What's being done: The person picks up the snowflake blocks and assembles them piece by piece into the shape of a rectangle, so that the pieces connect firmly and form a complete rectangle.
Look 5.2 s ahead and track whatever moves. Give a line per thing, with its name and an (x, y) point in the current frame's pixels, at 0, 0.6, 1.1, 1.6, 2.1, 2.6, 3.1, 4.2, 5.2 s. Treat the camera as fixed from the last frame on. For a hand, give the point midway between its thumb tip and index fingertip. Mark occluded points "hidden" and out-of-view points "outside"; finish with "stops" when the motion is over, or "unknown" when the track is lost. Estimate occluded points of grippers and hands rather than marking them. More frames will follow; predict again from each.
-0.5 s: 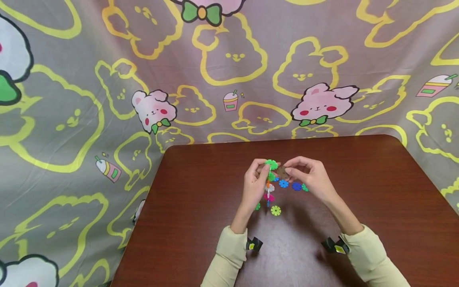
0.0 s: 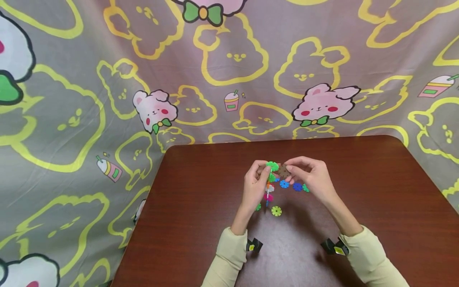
multicolored snowflake block assembly: (270, 183) (271, 180) (272, 176) (272, 176) (271, 180) (254, 178) stops
brown snowflake block: (283, 171) (284, 172) (283, 173) (281, 172) (279, 166) (261, 159) (262, 161) (261, 161) (266, 162)
dark green snowflake block: (306, 187) (306, 187) (306, 187) (306, 187) (306, 187) (306, 187) (306, 187) (307, 189) (299, 178)
left hand: (271, 166) (273, 169) (272, 169) (271, 170) (270, 167) (253, 160) (260, 160) (259, 160) (262, 161)
right hand: (287, 167) (286, 166) (284, 166) (282, 167) (282, 160) (295, 162) (308, 182) (308, 190) (303, 178)

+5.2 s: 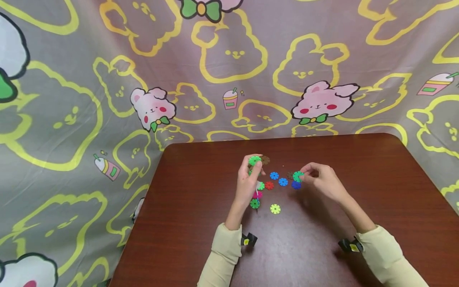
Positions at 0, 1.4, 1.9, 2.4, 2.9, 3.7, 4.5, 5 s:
brown snowflake block: (265, 160) (271, 165) (271, 166) (272, 166) (265, 161) (259, 159) (257, 160) (254, 161)
dark green snowflake block: (298, 176) (280, 166) (278, 166) (277, 167) (274, 162) (267, 161) (266, 160) (263, 161)
left hand: (261, 159) (268, 164) (270, 165) (272, 166) (263, 161) (257, 160) stops
right hand: (302, 176) (283, 167) (281, 166) (280, 167) (284, 163) (306, 166) (308, 177) (305, 177)

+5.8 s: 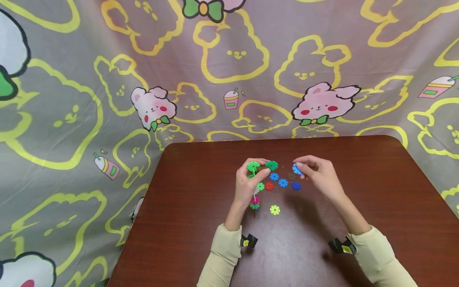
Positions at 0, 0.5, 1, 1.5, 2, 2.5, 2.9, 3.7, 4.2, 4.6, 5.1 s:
light blue snowflake block: (297, 169) (291, 168) (289, 169) (288, 169) (287, 166) (288, 166) (285, 168) stops
right hand: (295, 164) (292, 163) (290, 166) (290, 167) (292, 164) (290, 163) stops

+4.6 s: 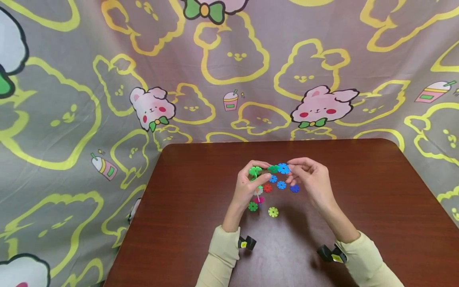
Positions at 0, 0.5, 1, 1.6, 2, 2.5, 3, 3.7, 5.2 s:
dark green snowflake block: (273, 169) (273, 169) (270, 168) (265, 166) (264, 167) (264, 168) (264, 168) (265, 169) (268, 170)
light blue snowflake block: (283, 169) (283, 169) (280, 167) (275, 165) (275, 166) (274, 167) (274, 168) (276, 168) (279, 170)
dark blue snowflake block: (295, 188) (295, 188) (295, 188) (295, 188) (295, 188) (294, 187) (294, 188) (297, 174) (291, 169)
left hand: (269, 171) (270, 172) (266, 170) (261, 169) (261, 170) (260, 170) (260, 171) (261, 171) (264, 171)
right hand: (289, 165) (288, 164) (291, 162) (299, 167) (300, 178) (296, 187) (295, 189) (299, 175) (293, 169)

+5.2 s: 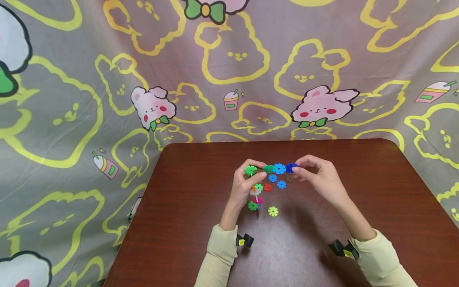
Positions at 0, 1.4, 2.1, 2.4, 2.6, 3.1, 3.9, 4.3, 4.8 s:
brown snowflake block: (260, 170) (261, 170) (263, 171) (263, 171) (264, 171) (265, 172) (256, 168) (249, 165) (248, 164)
dark green snowflake block: (268, 169) (269, 170) (271, 171) (272, 170) (273, 170) (273, 171) (265, 166) (258, 162) (255, 161)
light blue snowflake block: (279, 169) (279, 171) (281, 171) (282, 171) (283, 172) (283, 171) (275, 166) (268, 160) (265, 159)
dark blue snowflake block: (291, 168) (289, 171) (291, 171) (292, 171) (291, 172) (293, 170) (285, 165) (277, 159) (274, 157)
left hand: (264, 170) (265, 171) (269, 173) (270, 172) (270, 173) (271, 173) (262, 168) (255, 164) (254, 164)
right hand: (293, 169) (289, 170) (290, 168) (291, 167) (290, 169) (292, 167) (295, 162) (286, 180) (278, 199)

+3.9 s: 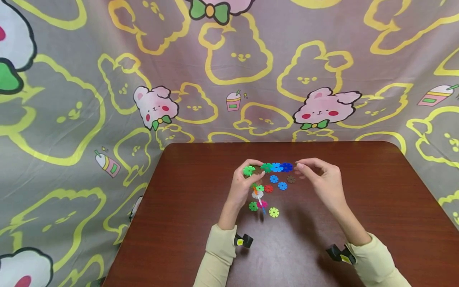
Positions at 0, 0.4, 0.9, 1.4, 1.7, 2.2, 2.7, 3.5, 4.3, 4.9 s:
brown snowflake block: (258, 169) (251, 166) (250, 166) (249, 165) (249, 165) (251, 167) stops
dark green snowflake block: (267, 167) (260, 163) (258, 163) (257, 162) (257, 163) (259, 165) (263, 168) stops
light blue snowflake block: (277, 167) (270, 162) (267, 161) (267, 160) (267, 161) (270, 164) (273, 168) stops
dark blue snowflake block: (287, 167) (280, 161) (277, 159) (276, 159) (277, 159) (280, 164) (283, 169) stops
yellow-green snowflake block: (274, 212) (274, 212) (274, 212) (273, 211) (274, 212) (283, 187) (286, 178) stops
left hand: (264, 169) (257, 166) (256, 166) (255, 165) (256, 165) (259, 166) (262, 169) (258, 168) stops
right hand: (298, 164) (287, 181) (279, 200) (273, 215) (276, 215) (283, 192) (286, 181) stops

